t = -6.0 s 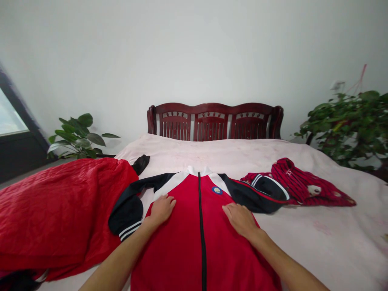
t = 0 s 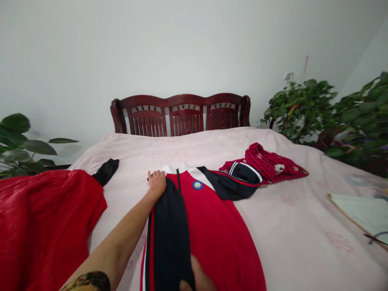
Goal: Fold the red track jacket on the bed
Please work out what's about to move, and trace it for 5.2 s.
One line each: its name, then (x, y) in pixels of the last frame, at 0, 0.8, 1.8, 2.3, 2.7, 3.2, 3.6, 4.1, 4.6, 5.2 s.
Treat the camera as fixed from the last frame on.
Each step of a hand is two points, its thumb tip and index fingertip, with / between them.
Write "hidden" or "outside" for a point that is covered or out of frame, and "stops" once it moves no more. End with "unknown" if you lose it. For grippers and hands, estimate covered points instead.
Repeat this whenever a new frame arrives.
red track jacket with navy sleeves: (189, 225) (191, 227) (194, 238) (186, 242) (186, 247) (183, 232) (182, 231) (182, 233) (184, 233) (184, 230)
left hand: (163, 177)/(165, 174) (185, 244)/(185, 220) (164, 196)/(168, 185) (161, 168)/(168, 161) (178, 198)/(183, 182) (185, 288)/(184, 240) (172, 259)/(176, 253) outside/(183, 247) outside/(182, 239) (182, 222)/(182, 206)
right hand: (179, 282)/(182, 249) (255, 184)/(242, 174) (241, 220)/(242, 214) (212, 256)/(205, 226) (203, 273)/(193, 258) (200, 184)/(200, 187) (193, 175)/(193, 177) (191, 177)/(190, 176) (192, 178)/(193, 173) (190, 185)/(190, 174)

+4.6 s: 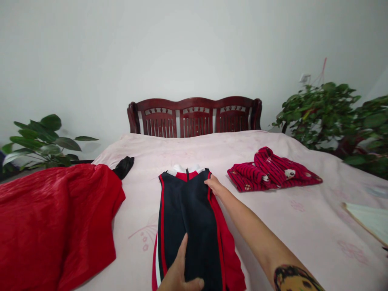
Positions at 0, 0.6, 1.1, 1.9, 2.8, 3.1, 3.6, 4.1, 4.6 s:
red track jacket with navy sleeves: (193, 226) (193, 223) (193, 234) (194, 242) (193, 242) (194, 241) (190, 194) stops
left hand: (205, 283)/(191, 231) (192, 216)/(192, 201) (170, 231)/(177, 224) outside/(167, 281) (159, 260)/(171, 250) (160, 265)/(172, 252) (168, 188)/(171, 193) (173, 189)/(174, 191) (168, 198)/(160, 194)
right hand: (201, 177)/(201, 173) (199, 184)/(199, 173) (218, 215)/(206, 210) (246, 276)/(222, 271) (228, 269)/(213, 256) (228, 270)/(213, 258) (211, 183)/(208, 180) unknown

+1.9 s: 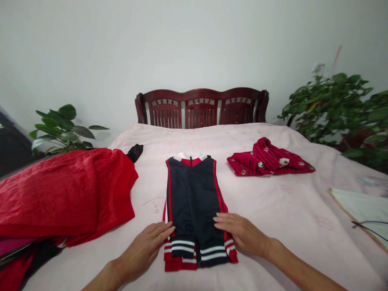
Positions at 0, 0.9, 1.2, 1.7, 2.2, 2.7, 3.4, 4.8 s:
red track jacket with navy sleeves: (195, 207) (194, 208) (195, 207) (193, 174) (194, 176) (196, 177) (194, 189) (191, 184)
left hand: (158, 242)/(174, 229) (168, 219)/(177, 212) (169, 221)/(178, 214) (174, 168)/(177, 173) (179, 170)/(179, 173) (175, 178)/(167, 175) (172, 181)/(166, 173) (182, 171)/(179, 163)
right hand: (234, 231)/(215, 226) (220, 226)/(209, 217) (220, 227)/(209, 218) (211, 165)/(209, 164) unknown

